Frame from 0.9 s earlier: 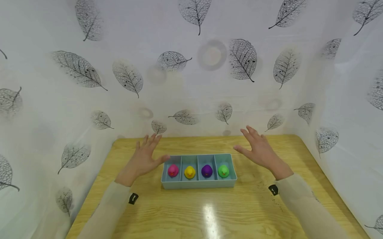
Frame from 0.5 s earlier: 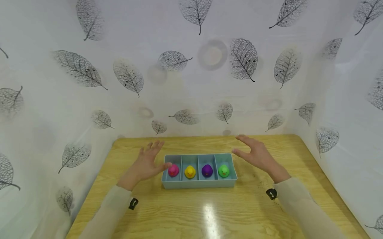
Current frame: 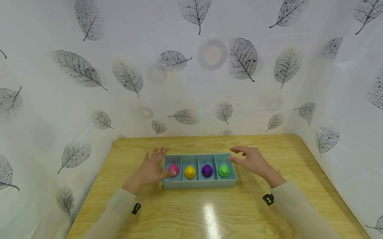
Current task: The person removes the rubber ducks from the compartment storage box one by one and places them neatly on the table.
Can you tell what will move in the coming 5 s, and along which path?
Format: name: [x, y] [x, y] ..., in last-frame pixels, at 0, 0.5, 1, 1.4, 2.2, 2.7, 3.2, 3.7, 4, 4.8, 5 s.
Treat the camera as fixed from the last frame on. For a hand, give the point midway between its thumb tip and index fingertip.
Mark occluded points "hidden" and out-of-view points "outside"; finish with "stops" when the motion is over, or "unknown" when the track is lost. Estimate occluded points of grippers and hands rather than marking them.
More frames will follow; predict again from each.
green rubber duck: [224, 171] [224, 171] [224, 171] [224, 171] [223, 170] [223, 169] [223, 168] [222, 167] [222, 166] [224, 161] [227, 159]
right hand: [230, 154] [226, 162] [224, 168] [222, 169] [223, 170] [223, 170] [222, 170] [222, 168] [222, 166] [224, 162] [226, 160]

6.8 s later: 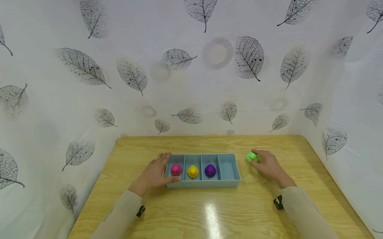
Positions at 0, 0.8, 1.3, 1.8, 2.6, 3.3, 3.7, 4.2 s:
right hand: [252, 156] [251, 158] [251, 159] [251, 159] [234, 152] [221, 160] [218, 162] [213, 165]

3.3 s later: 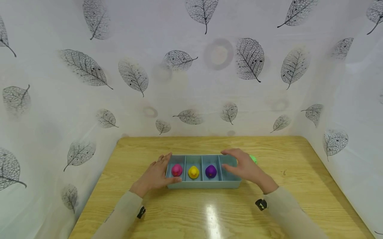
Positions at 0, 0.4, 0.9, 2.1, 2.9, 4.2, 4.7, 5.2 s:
right hand: [222, 160] [218, 163] [214, 166] [210, 170] [209, 171] [210, 171] [210, 171] [211, 168]

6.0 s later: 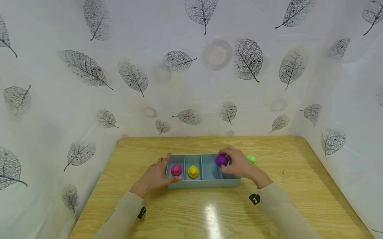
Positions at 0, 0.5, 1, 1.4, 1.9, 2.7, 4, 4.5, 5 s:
purple rubber duck: [221, 161] [232, 156] [247, 155] [258, 153] [266, 155] [267, 159] stops
right hand: [220, 162] [230, 156] [245, 154] [257, 151] [265, 154] [266, 158] [263, 159] [263, 159] [264, 150]

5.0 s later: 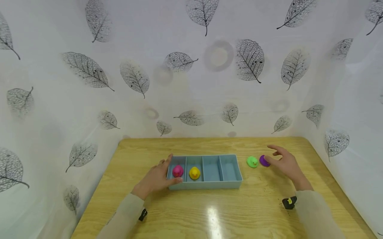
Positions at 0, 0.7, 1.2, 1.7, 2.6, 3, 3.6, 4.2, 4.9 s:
right hand: [266, 151] [242, 149] [231, 152] [222, 156] [205, 164] [202, 167] [198, 168] [195, 170] [193, 171]

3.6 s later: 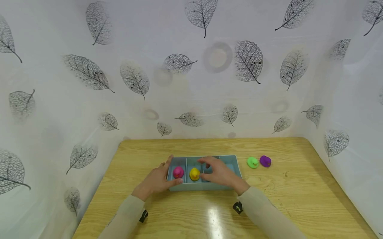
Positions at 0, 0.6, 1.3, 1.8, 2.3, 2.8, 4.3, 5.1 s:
yellow rubber duck: [194, 174] [194, 174] [194, 174] [195, 174] [195, 173] [195, 173] [204, 159] [215, 154]
right hand: [198, 169] [195, 171] [193, 171] [192, 173] [191, 172] [192, 172] [201, 160] [211, 155]

